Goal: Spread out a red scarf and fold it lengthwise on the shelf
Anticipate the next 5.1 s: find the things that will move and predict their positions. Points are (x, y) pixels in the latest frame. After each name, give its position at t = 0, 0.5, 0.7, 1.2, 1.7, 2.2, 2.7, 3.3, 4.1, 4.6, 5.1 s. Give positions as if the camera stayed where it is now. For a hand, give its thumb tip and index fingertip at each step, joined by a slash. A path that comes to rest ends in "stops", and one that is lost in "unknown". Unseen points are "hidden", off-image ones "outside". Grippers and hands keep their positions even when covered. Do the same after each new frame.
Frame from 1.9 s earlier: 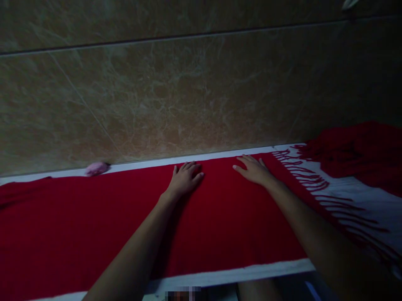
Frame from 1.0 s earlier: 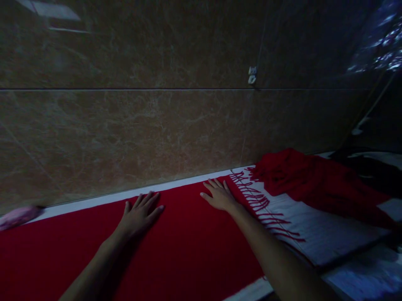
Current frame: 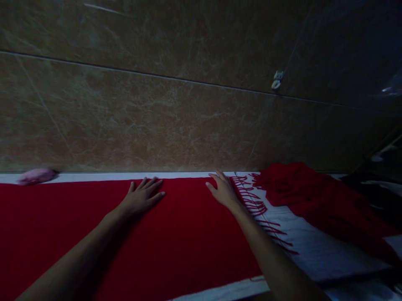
long red fringed scarf: (88, 247) (77, 246) (79, 247) (92, 240) (93, 241) (99, 239) (100, 239) (91, 238) (93, 241) stops
right hand: (207, 184)/(208, 175) (246, 238)/(242, 211) (277, 275)/(271, 252) (276, 293)/(266, 286) (300, 299)/(295, 294) (344, 298)/(340, 295) outside outside outside outside/(297, 285) unknown

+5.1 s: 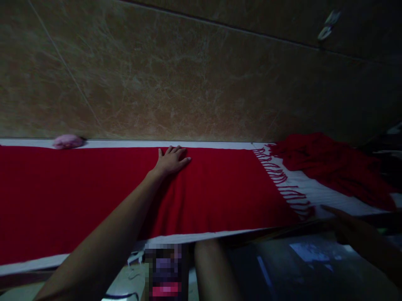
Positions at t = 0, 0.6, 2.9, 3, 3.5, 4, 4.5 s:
long red fringed scarf: (135, 196) (147, 195) (154, 197) (153, 196) (148, 194) (130, 190) (135, 193)

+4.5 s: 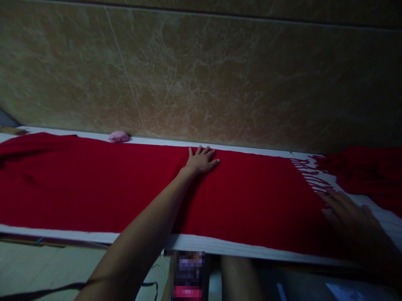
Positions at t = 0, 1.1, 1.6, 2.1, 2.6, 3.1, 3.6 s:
long red fringed scarf: (166, 188) (172, 187) (166, 186) (165, 180) (168, 182) (171, 184) (170, 186)
right hand: (328, 216)/(314, 209) (274, 170)/(268, 165) (271, 164)/(267, 158) (269, 162)/(265, 157) (269, 162)/(263, 159) unknown

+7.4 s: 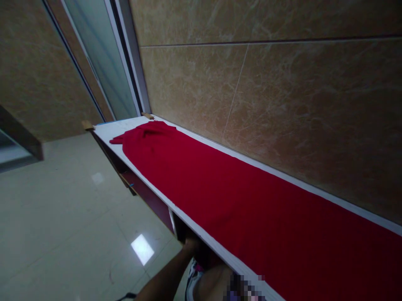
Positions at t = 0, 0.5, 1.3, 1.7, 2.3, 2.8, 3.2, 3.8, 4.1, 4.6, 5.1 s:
long red fringed scarf: (232, 201) (232, 201) (263, 210) (267, 201) (251, 193) (237, 189) (236, 191) (235, 190) stops

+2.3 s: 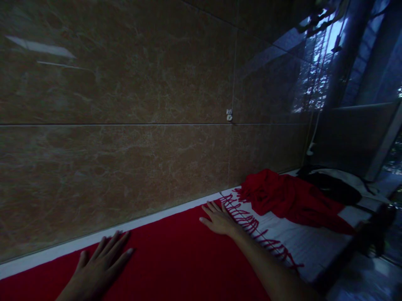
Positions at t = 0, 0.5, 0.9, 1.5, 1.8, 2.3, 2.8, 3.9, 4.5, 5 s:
long red fringed scarf: (107, 284) outside outside outside outside outside outside outside outside outside
left hand: (112, 272)/(133, 248) (126, 256)/(131, 238) (129, 251)/(128, 234) stops
right hand: (199, 217)/(202, 206) (202, 217)/(203, 207) (204, 211)/(204, 201) (203, 214)/(204, 205) (206, 206)/(205, 197) (205, 210)/(206, 200) (206, 206)/(207, 195) (208, 207)/(207, 197) (206, 212)/(207, 203) (207, 210)/(208, 199)

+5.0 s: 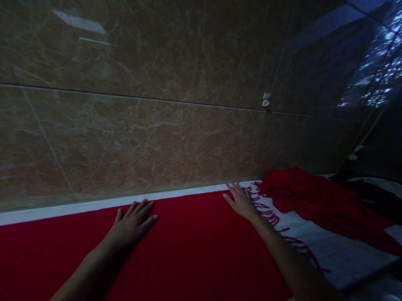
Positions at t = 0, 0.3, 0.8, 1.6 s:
long red fringed scarf: (100, 268) (99, 273) (85, 291) (90, 296)
right hand: (225, 196)/(226, 186) (226, 194)/(226, 184) (225, 196)/(225, 186) (221, 201)/(221, 193)

